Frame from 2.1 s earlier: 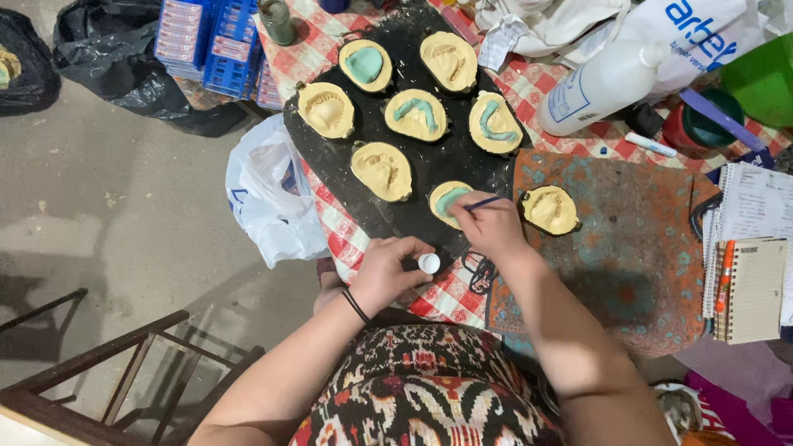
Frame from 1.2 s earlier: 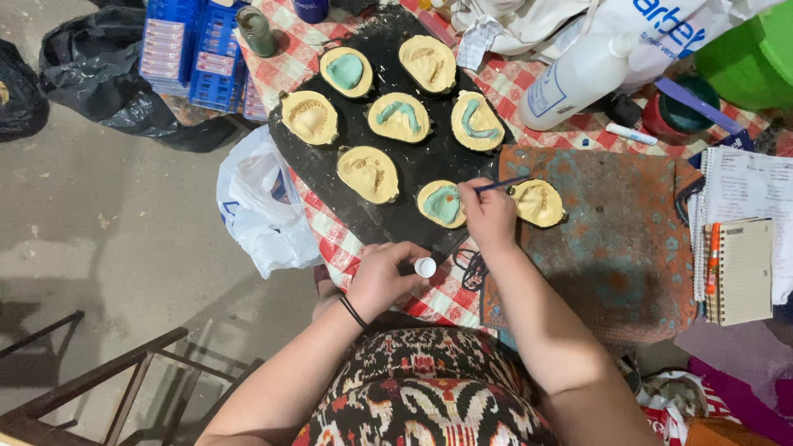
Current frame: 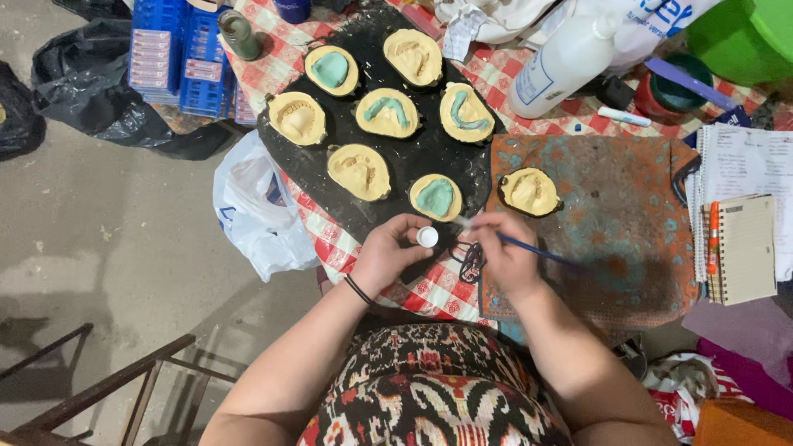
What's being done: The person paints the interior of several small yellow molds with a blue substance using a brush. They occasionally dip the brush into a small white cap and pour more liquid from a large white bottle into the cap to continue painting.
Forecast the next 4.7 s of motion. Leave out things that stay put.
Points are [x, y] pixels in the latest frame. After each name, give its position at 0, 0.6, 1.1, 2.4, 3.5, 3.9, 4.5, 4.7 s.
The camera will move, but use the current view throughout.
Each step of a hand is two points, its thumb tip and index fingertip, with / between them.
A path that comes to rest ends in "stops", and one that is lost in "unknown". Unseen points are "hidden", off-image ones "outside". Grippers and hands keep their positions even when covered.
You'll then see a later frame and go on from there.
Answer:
blue-handled paintbrush: [514, 242] [497, 258] [531, 204] [505, 196] [497, 217] [499, 191] [477, 170] [481, 140]
small white cap: [428, 237] [433, 240] [423, 250] [419, 266] [419, 267] [419, 258] stops
left hand: [432, 256]/[428, 225] [440, 254]/[438, 230] [429, 265]/[424, 241] [421, 283]/[421, 259] [420, 285]/[420, 260] [421, 274]/[420, 252] stops
right hand: [479, 224]/[470, 222] [458, 242]/[457, 251] [499, 200]/[486, 204] [474, 196]/[465, 202] [470, 214]/[466, 213] [470, 193]/[466, 194] [447, 174]/[447, 174] [458, 155]/[456, 162]

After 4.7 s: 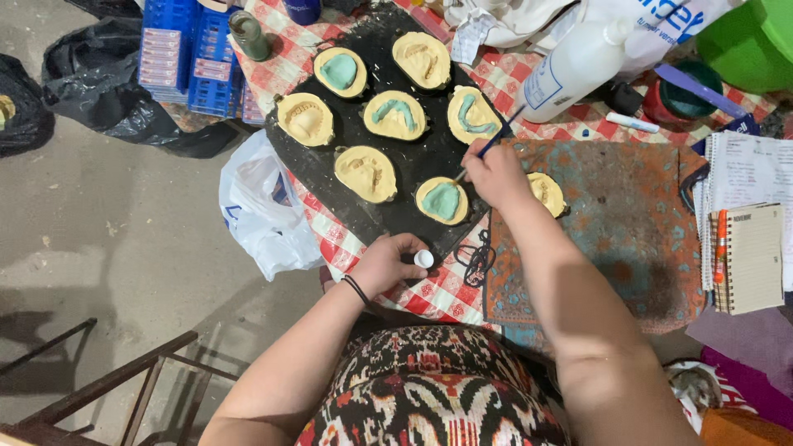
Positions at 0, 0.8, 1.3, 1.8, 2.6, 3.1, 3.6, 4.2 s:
blue-handled paintbrush: [489, 144] [500, 221] [494, 221] [483, 193] [459, 185] [477, 186] [457, 168] [453, 148]
right hand: [467, 158]/[464, 164] [476, 219]/[471, 227] [466, 222]/[463, 227] [455, 201]/[454, 204] [438, 191]/[437, 191] [455, 195]/[458, 192] [436, 179]/[436, 179] [441, 165]/[443, 164]

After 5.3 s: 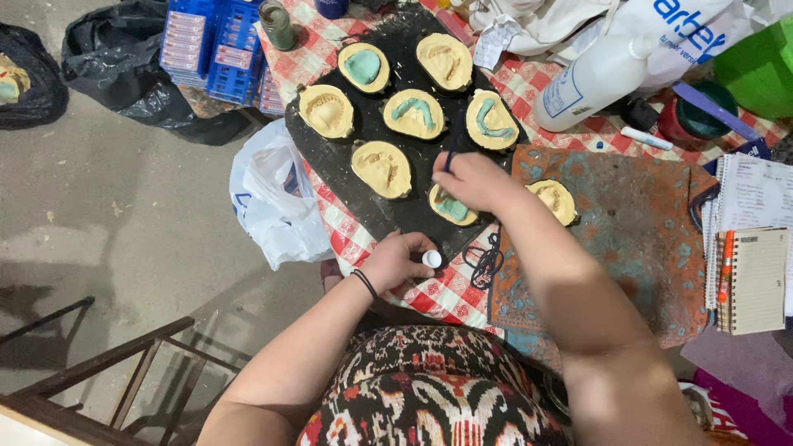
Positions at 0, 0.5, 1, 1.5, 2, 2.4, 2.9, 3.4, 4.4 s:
blue-handled paintbrush: [449, 161] [461, 152] [506, 243] [504, 252] [505, 244] [490, 175] [496, 160] [520, 191] [600, 108]
small white cap: [431, 259] [432, 259] [432, 258] [432, 259] [432, 258] [430, 259] [431, 260] [431, 260] [445, 226]
left hand: [435, 275]/[434, 252] [434, 275]/[435, 252] [434, 276]/[434, 253] [433, 276]/[433, 253] [433, 276]/[433, 253] [432, 276]/[433, 254] [433, 276]/[434, 252] [433, 278]/[434, 254] [447, 249]/[446, 214]
right hand: [436, 175]/[436, 179] [443, 172]/[443, 170] [483, 232]/[480, 227] [483, 232]/[481, 227] [483, 226]/[480, 223] [468, 175]/[465, 177] [474, 162]/[472, 163] [496, 190]/[491, 188] [572, 89]/[655, 71]

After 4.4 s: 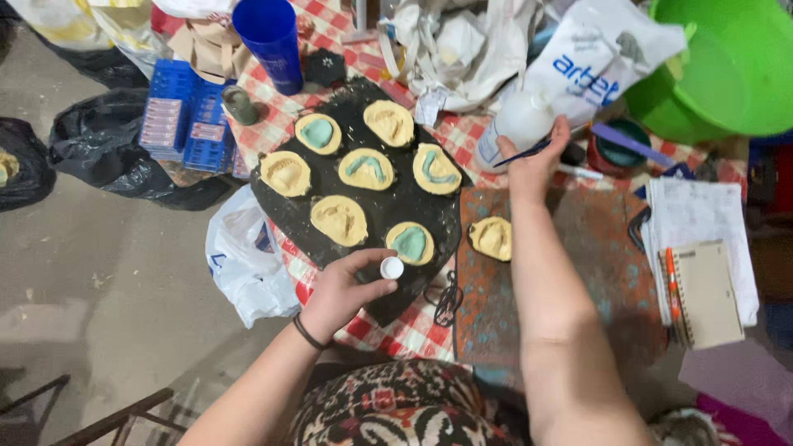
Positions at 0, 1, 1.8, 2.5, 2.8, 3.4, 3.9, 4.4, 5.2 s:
blue-handled paintbrush: [527, 151] [492, 217] [447, 252] [440, 273] [441, 273] [441, 270] [437, 261] [416, 267] [547, 193]
small white cap: [392, 268] [348, 250] [315, 257] [308, 260] [310, 258] [312, 255] [309, 253] [300, 254] [309, 244]
large white plastic bottle: [515, 128] [468, 172] [448, 177] [455, 195] [458, 193] [463, 186] [438, 192] [398, 231] [530, 172]
left hand: [395, 289]/[393, 256] [352, 273]/[353, 227] [316, 278]/[326, 238] [307, 281]/[320, 242] [308, 279]/[322, 240] [311, 275]/[325, 234] [307, 275]/[322, 235] [299, 278]/[308, 233] [310, 265]/[312, 224]
right hand: [499, 137]/[564, 117] [443, 212]/[438, 197] [441, 236]/[397, 228] [436, 254]/[396, 244] [434, 254]/[396, 242] [430, 248]/[396, 240] [425, 244]/[392, 232] [384, 256]/[378, 224] [506, 178]/[570, 161]

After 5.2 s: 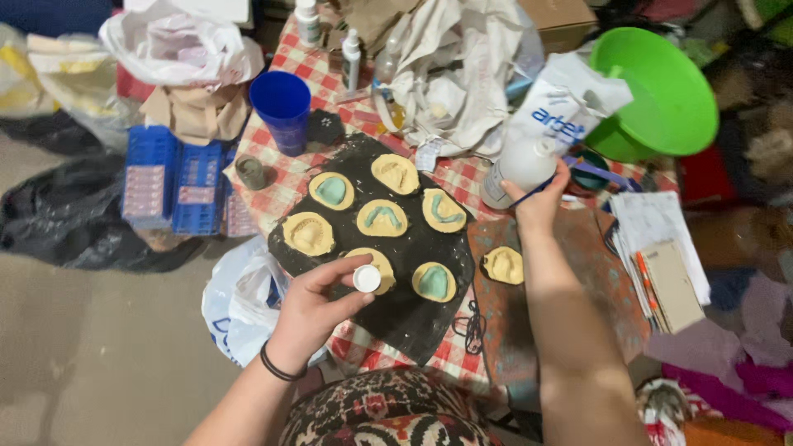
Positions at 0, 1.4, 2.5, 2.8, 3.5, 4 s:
blue-handled paintbrush: [539, 187] [419, 269] [392, 224] [403, 220] [407, 276] [414, 271]
small white cap: [367, 279] [359, 285] [363, 305] [361, 306] [354, 301] [352, 301]
large white plastic bottle: [520, 171] [495, 146] stops
left hand: [373, 299]/[365, 258] [367, 297]/[356, 272] [368, 319]/[362, 293] [367, 320]/[361, 293] [362, 315]/[354, 289] [360, 314]/[352, 289]
right hand: [499, 180]/[553, 156] [384, 276]/[379, 277] [372, 233]/[367, 236] [385, 231]/[380, 233] [379, 273]/[377, 270] [390, 273]/[388, 274]

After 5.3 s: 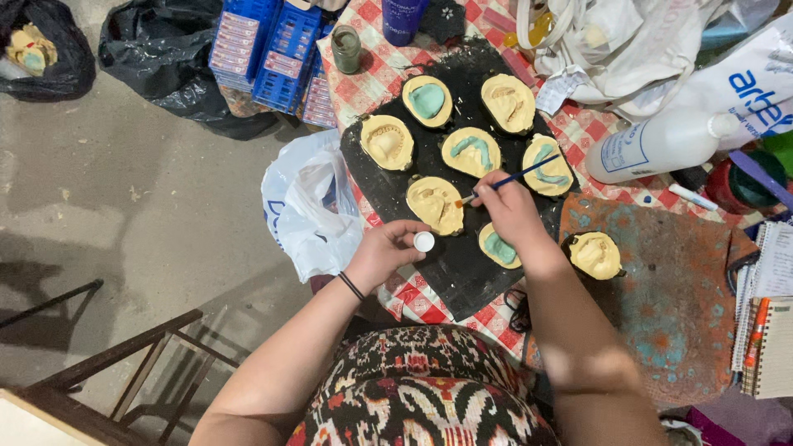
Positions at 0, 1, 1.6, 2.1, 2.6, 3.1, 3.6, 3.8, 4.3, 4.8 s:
blue-handled paintbrush: [507, 181] [464, 182] [464, 193] [461, 198] [490, 191] [491, 196] [455, 172] [475, 167] [499, 165] [513, 175]
right hand: [481, 188]/[475, 190] [444, 188]/[439, 185] [438, 189]/[434, 191] [438, 192]/[438, 192] [456, 187]/[454, 184] [446, 204]/[440, 205] [428, 185]/[426, 185] [442, 175]/[438, 180] [475, 168]/[472, 170] [486, 175]/[481, 178]

